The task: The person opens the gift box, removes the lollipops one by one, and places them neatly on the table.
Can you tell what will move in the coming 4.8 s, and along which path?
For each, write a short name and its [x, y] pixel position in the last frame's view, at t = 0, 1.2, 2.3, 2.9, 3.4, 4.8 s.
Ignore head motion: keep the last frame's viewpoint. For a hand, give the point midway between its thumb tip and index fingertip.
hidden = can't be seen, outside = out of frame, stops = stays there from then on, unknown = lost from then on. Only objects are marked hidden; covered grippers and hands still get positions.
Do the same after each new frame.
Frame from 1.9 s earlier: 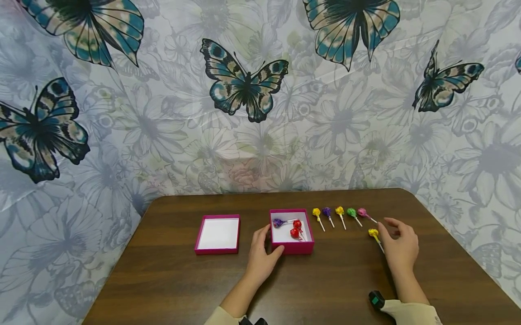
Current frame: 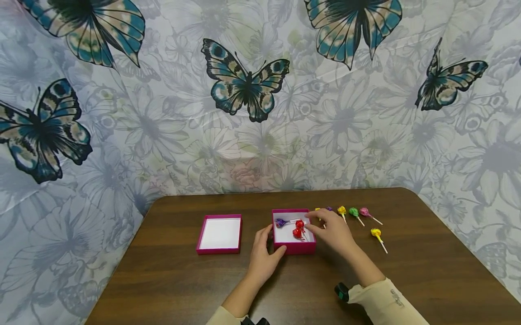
red lollipop: [299, 234] [297, 234] [295, 233] [294, 233] [295, 228] [333, 214]
right hand: [307, 223] [296, 231] [295, 236] [294, 234] [295, 227] [338, 213]

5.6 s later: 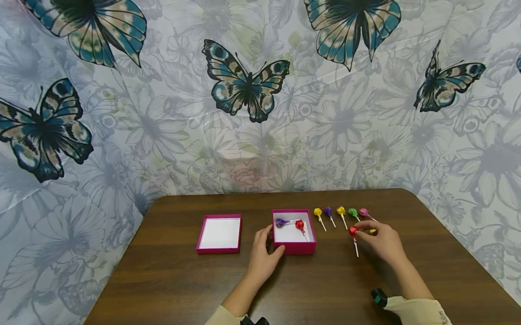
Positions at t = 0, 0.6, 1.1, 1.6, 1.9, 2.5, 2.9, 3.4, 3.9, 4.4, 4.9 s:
right hand: [356, 232] [359, 238] [361, 235] [362, 234] [361, 232] [351, 223] [329, 220] [309, 220] [297, 223] [296, 225] [296, 228]

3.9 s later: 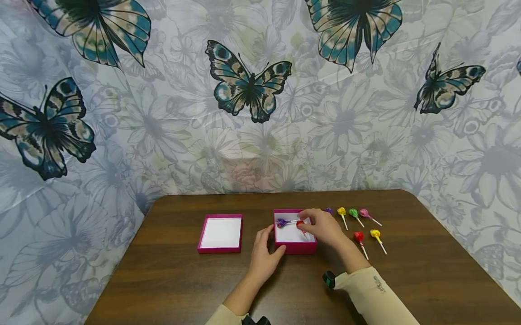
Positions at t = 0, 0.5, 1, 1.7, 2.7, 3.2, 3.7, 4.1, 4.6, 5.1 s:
red lollipop: [300, 225] [300, 225] [300, 227] [299, 230] [295, 231] [296, 227] [298, 221] [302, 214] [314, 216] [328, 222]
right hand: [299, 223] [297, 225] [297, 228] [297, 232] [292, 232] [293, 226] [297, 220] [302, 212] [315, 215] [328, 221]

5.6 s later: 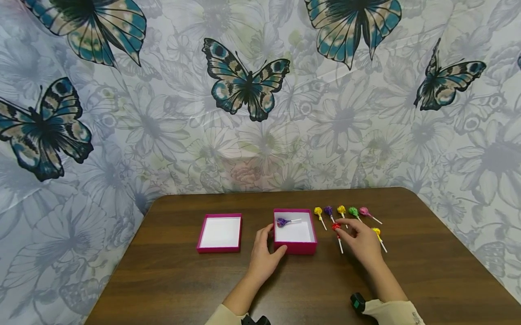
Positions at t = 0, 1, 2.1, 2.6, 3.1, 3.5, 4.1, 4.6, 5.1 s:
right hand: [337, 228] [341, 234] [341, 230] [335, 222] [317, 214] [299, 215] [285, 218] [283, 220] [282, 222]

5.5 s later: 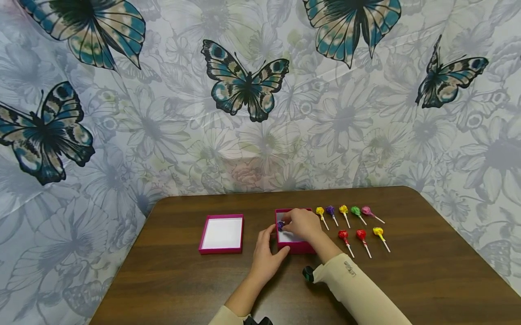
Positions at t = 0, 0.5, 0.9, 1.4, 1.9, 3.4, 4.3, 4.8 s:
purple lollipop: [281, 226] [280, 227] [280, 228] [280, 229] [280, 227] [317, 213] [330, 234] [330, 237]
right hand: [282, 226] [280, 228] [280, 229] [279, 229] [279, 227] [316, 212] [328, 233] [329, 237]

